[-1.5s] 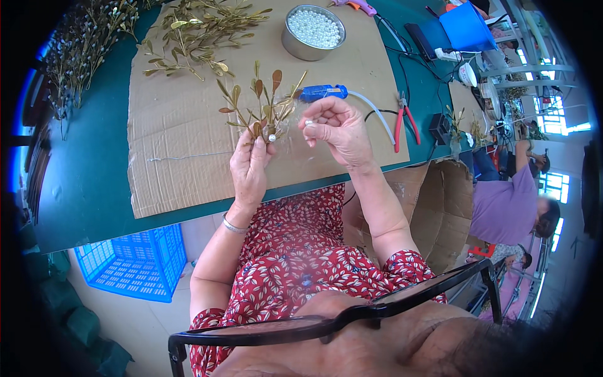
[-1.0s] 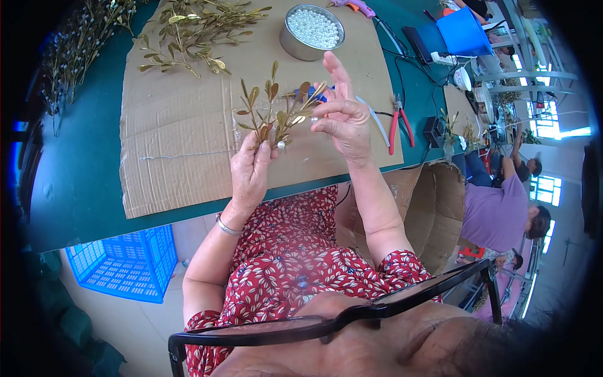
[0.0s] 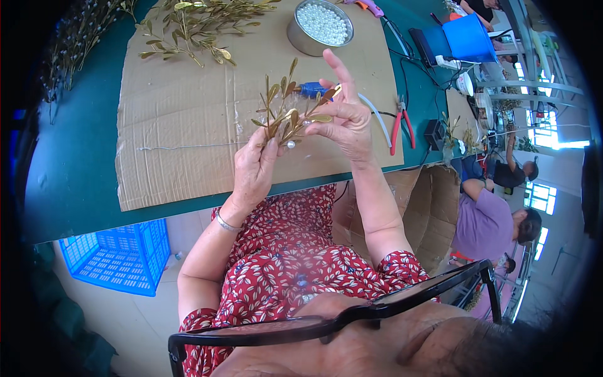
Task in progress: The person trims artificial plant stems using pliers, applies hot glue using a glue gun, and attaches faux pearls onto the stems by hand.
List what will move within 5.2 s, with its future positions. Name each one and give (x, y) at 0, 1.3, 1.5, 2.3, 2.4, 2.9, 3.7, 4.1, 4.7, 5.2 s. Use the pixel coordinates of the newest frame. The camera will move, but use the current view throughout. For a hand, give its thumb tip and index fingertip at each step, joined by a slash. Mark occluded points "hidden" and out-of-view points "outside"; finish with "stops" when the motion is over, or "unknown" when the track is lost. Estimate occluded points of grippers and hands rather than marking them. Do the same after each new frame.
gold artificial leaf sprig: (285, 113) (268, 109) (261, 102) (271, 106) (272, 108) (268, 111) (270, 114) (272, 114) (271, 114) (227, 99)
blue hot glue gun: (317, 90) (317, 90) (317, 90) (392, 129) (384, 132) (390, 136) (392, 132) (394, 131) (396, 131) (355, 95)
white faux pearl: (307, 123) (285, 116) (272, 106) hidden hidden hidden hidden hidden hidden hidden
left hand: (274, 139)/(279, 125) (262, 136)/(267, 121) (257, 130)/(267, 117) (268, 135)/(256, 120) (268, 137)/(256, 120) (263, 140)/(253, 117) (264, 140)/(257, 120) (264, 141)/(256, 119) (264, 140)/(257, 119) (234, 129)/(235, 111)
right hand: (307, 137)/(307, 110) (323, 122)/(328, 95) (348, 109)/(354, 101) (377, 152)/(368, 134) (373, 156)/(366, 136) (370, 156)/(372, 136) (375, 151)/(368, 141) (374, 147)/(367, 139) (372, 147)/(364, 140) (351, 108)/(345, 100)

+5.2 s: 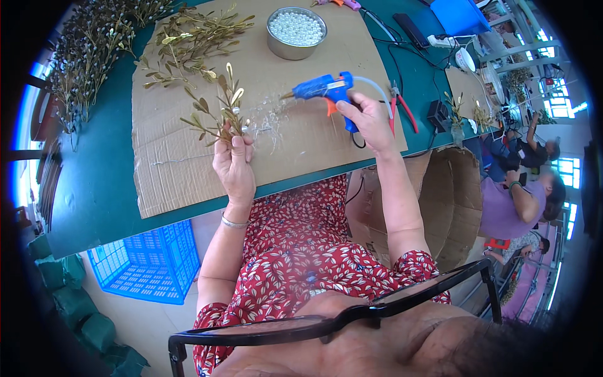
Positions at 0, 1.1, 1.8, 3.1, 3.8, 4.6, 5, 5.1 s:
gold artificial leaf sprig: (224, 113) (246, 112) (248, 115) (267, 121) (268, 121) (266, 121) stops
blue hot glue gun: (324, 88) (306, 98) stops
white faux pearl: hidden hidden (317, 81) (301, 109) (301, 110) stops
left hand: (235, 138)/(234, 122) (254, 138)/(249, 123) (255, 140)/(250, 127) (268, 145)/(256, 125) stops
right hand: (341, 102)/(336, 96) (293, 30)/(297, 26) (316, 83)/(311, 75) (301, 117)/(302, 104) (303, 119)/(305, 108) stops

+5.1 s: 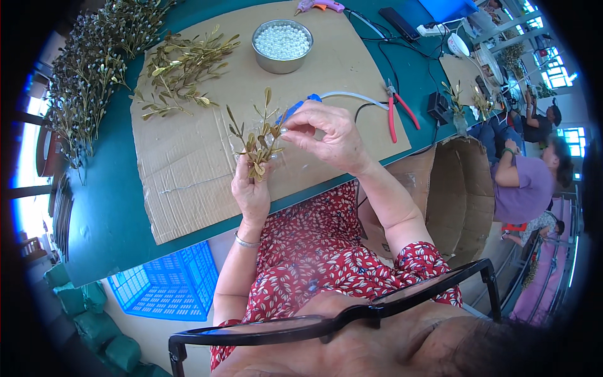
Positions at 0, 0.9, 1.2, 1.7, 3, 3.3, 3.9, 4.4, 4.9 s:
gold artificial leaf sprig: (258, 141) (240, 128) (236, 128) (237, 136) (245, 136) (245, 137) (250, 138) (257, 137) (256, 135)
blue hot glue gun: (296, 108) (303, 106) (377, 102) (323, 150) (314, 152) (313, 151) (315, 148) (315, 144) (311, 137)
left hand: (266, 164)/(251, 148) (227, 153)/(240, 131) (236, 153)/(238, 137) (239, 159)/(236, 141) (250, 160)/(233, 140) (249, 160)/(234, 141) (253, 159)/(236, 139) (258, 159)/(240, 139) (257, 158)/(240, 136)
right hand: (288, 137)/(291, 127) (316, 112)/(318, 116) (363, 131)/(355, 116) (323, 176)/(319, 165) (315, 176)/(313, 164) (314, 173)/(312, 165) (316, 171)/(314, 164) (317, 165)/(319, 165) (324, 161)/(321, 143)

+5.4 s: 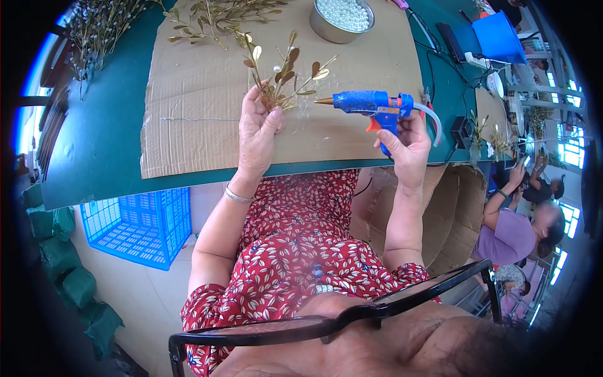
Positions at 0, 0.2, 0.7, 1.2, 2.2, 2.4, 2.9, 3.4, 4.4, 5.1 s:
gold artificial leaf sprig: (279, 81) (268, 77) (261, 78) (270, 73) (278, 80) (286, 81) (286, 81) (285, 80) hidden (277, 76)
blue hot glue gun: (371, 103) (365, 89) (349, 80) stops
white faux pearl: hidden hidden hidden hidden (322, 102) (317, 101) (305, 97) (307, 96) (301, 99) hidden
left hand: (278, 109)/(267, 83) (271, 106)/(263, 82) (250, 104)/(256, 83) (263, 101)/(264, 80) (267, 103)/(264, 83) (272, 105)/(268, 83) stops
right hand: (380, 130)/(388, 109) (379, 107)/(381, 98) (368, 76)/(372, 76) (346, 14)/(346, 12) (328, 104)/(317, 98) (319, 104)/(313, 96) (305, 108)/(306, 96) (307, 105)/(306, 95) (302, 104)/(297, 96) (319, 105)/(319, 87)

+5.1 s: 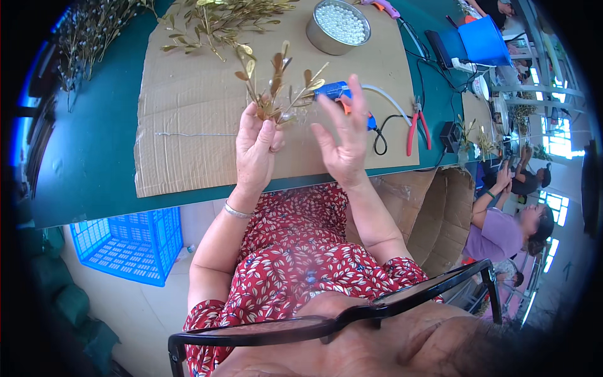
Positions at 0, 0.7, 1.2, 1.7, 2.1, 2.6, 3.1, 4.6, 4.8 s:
blue hot glue gun: (334, 91) (334, 91) (334, 91) (334, 91) (334, 91) (334, 91) (334, 91) (336, 91) (359, 86)
red-handled pliers: (418, 119) (418, 119) (416, 118) (432, 121) (336, 144) (331, 139) (325, 152) (425, 113) (425, 113)
left hand: (265, 119)/(267, 100) (269, 118)/(284, 110) (262, 121)/(272, 104) (263, 120)/(268, 99) (266, 122)/(272, 98) (270, 122)/(275, 98) (267, 124)/(272, 101) (260, 122)/(274, 105) (262, 124)/(276, 106)
right hand: (317, 122)/(317, 105) (302, 110)/(298, 101) (407, 127)/(425, 123) (431, 136)/(431, 125) (347, 174)/(341, 140) (343, 169)/(340, 135) (332, 176)/(323, 147) (352, 113)/(358, 103) (363, 117)/(364, 105)

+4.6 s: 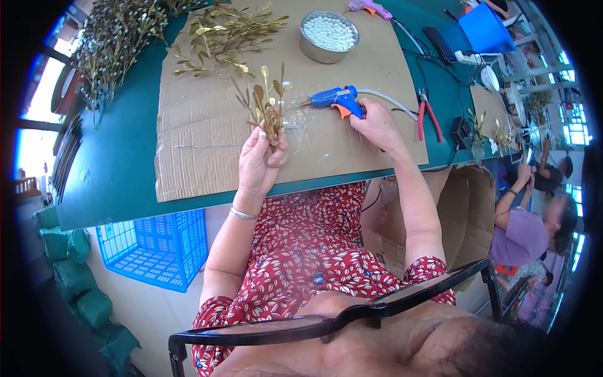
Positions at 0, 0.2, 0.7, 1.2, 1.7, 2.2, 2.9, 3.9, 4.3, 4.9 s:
gold artificial leaf sprig: (267, 109) (271, 108) (283, 113) (288, 113) (290, 115) (294, 116) (294, 115) (262, 108) (272, 109) (277, 107)
blue hot glue gun: (335, 98) (352, 90) (367, 121) (359, 126) (354, 125) (355, 120) (356, 120) (340, 101) stops
left hand: (261, 132)/(274, 116) (263, 133)/(276, 117) (269, 132)/(281, 117) (274, 134)/(287, 119) (275, 135)/(288, 121) (276, 132)/(291, 122) (278, 133)/(291, 122) (262, 134)/(270, 118) (265, 134)/(276, 118) (268, 133)/(277, 117)
right hand: (353, 118)/(360, 108) (361, 120)/(363, 108) (366, 148)/(356, 138) (363, 150)/(355, 147) (358, 146)/(353, 146) (362, 141)/(358, 138) (363, 141)/(357, 136) (355, 110)/(358, 109) (337, 40)/(338, 33) (339, 49)/(334, 44)

